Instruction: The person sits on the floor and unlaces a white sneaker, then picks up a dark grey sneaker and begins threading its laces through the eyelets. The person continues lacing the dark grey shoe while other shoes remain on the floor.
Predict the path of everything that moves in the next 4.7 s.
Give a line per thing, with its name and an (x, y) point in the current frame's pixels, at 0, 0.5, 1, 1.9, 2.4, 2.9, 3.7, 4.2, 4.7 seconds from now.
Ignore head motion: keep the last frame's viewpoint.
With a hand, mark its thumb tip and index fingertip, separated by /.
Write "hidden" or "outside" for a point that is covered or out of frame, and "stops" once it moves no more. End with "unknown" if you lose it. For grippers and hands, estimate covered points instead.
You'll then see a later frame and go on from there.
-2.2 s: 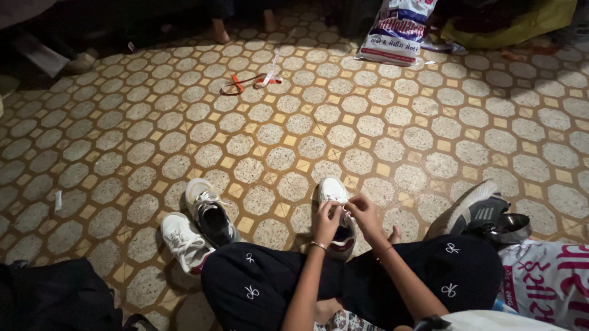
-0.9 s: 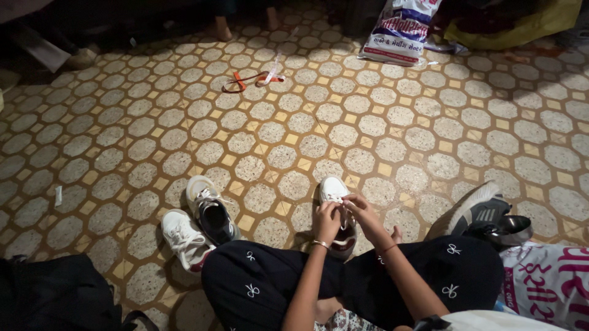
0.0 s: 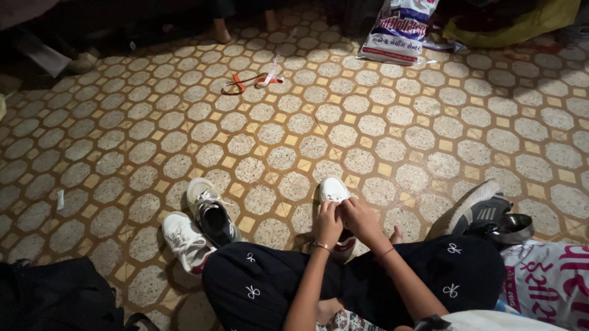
left hand: (339, 210)/(338, 206) (341, 211)/(339, 205) (341, 213)/(341, 204) (337, 207)/(337, 202) (339, 211)/(339, 202) (339, 210)/(337, 202) (341, 206)/(337, 205) (339, 205)/(337, 206) (329, 202)/(328, 204)

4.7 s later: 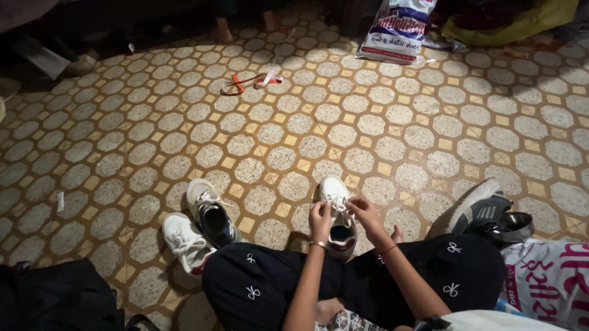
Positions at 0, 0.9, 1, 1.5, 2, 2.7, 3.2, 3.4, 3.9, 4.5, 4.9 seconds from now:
left hand: (329, 202)/(328, 204) (316, 200)/(320, 205) (314, 201)/(320, 205) (310, 201)/(311, 209) (309, 204)/(306, 212) (308, 205)/(305, 213) (324, 204)/(322, 200) (330, 205)/(330, 199) (334, 210)/(330, 208) stops
right hand: (347, 205)/(347, 204) (363, 198)/(363, 194) (366, 197)/(366, 192) (376, 198)/(375, 196) (384, 197)/(385, 197) (385, 198)/(387, 198) (366, 196)/(367, 193) (349, 213)/(350, 208) (344, 226)/(350, 214) (348, 216)/(353, 208) (358, 202)/(359, 199)

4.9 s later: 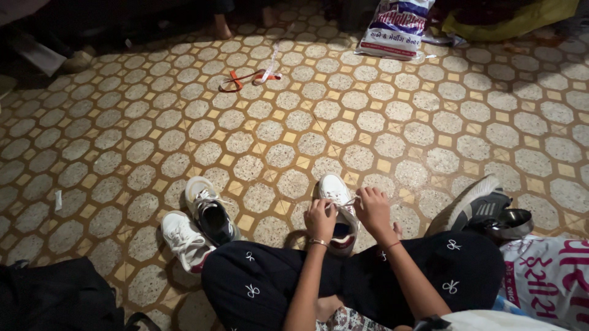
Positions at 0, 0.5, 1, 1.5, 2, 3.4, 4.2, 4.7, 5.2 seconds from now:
white sneaker with maroon heel: (338, 214) (337, 211) (336, 212) (257, 198) stops
dark grey sneaker: (472, 206) (472, 206) (472, 206) (472, 206) (472, 206) (442, 187) (347, 182) (326, 187) (326, 188)
left hand: (333, 205)/(330, 204) (326, 202)/(324, 202) (318, 195)/(314, 195) (239, 176)/(238, 177) outside outside (320, 202)/(320, 199) (317, 199)/(322, 196) (328, 215)/(320, 197)
right hand: (357, 199)/(359, 195) (360, 193)/(367, 192) (350, 194)/(355, 194) (339, 201)/(342, 189) (345, 204)/(348, 196) (412, 202)/(425, 192) (339, 222)/(346, 196) (346, 216)/(345, 204) (343, 222)/(344, 207)

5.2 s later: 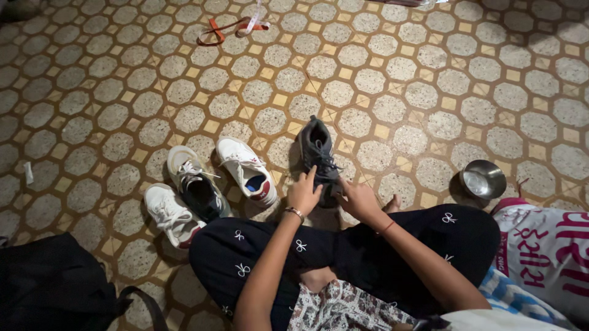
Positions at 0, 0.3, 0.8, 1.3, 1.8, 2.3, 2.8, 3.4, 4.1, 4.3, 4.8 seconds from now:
left hand: (321, 187)/(313, 168) (322, 188)/(318, 185) (311, 182)/(302, 176) (314, 172)/(311, 177) (310, 168)/(310, 172) (300, 162)/(298, 162) (297, 162)/(295, 160) (296, 162)/(296, 159) (294, 161)/(295, 158) stops
right hand: (337, 196)/(338, 180) (344, 187)/(344, 178) (345, 185)/(341, 165) (349, 192)/(336, 169) (341, 186)/(341, 165) (352, 171)/(353, 165) (358, 166)/(359, 165) stops

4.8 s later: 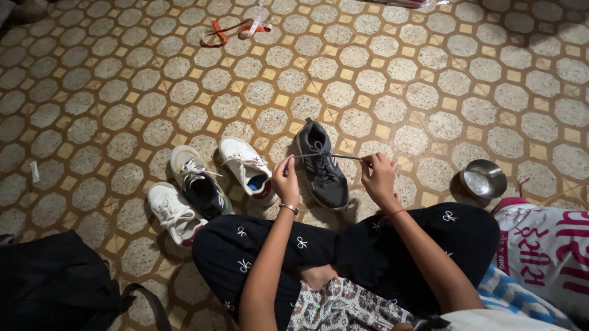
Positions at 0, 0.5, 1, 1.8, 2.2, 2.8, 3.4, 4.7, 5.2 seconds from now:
left hand: (292, 159)/(291, 156) (284, 159)/(283, 157) (280, 159)/(280, 157) (277, 160)/(277, 157) (273, 162)/(274, 159) (264, 166)/(256, 163) (311, 166)/(302, 151) (308, 163)/(306, 162) (305, 161)/(303, 161)
right hand: (362, 163)/(364, 162) (363, 162)/(366, 162) (364, 162)/(366, 161) (367, 160)/(370, 160) (380, 155)/(381, 156) (397, 153)/(404, 152) (345, 175)/(357, 152) (363, 160)/(365, 161) (372, 156)/(373, 159)

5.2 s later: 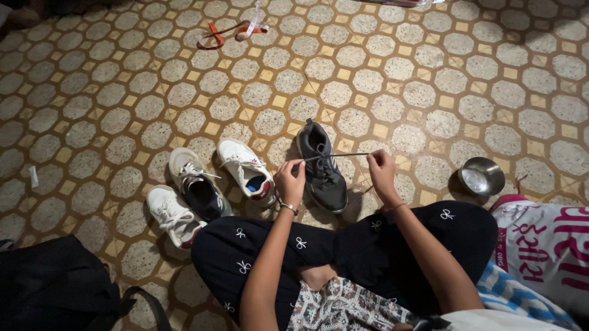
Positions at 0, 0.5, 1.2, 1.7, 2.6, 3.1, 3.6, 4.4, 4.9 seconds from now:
left hand: (303, 162)/(300, 162) (295, 159)/(293, 159) (284, 159)/(282, 158) (278, 159)/(278, 158) (270, 160)/(270, 160) (279, 158)/(278, 158) (296, 160)/(294, 159) (313, 168)/(311, 166) (320, 174)/(318, 171)
right hand: (369, 156)/(371, 159) (379, 152)/(379, 155) (389, 150)/(389, 153) (391, 149)/(392, 152) (398, 147)/(399, 150) (387, 149)/(388, 151) (358, 160)/(360, 162) (342, 173)/(340, 169) (346, 180)/(337, 169)

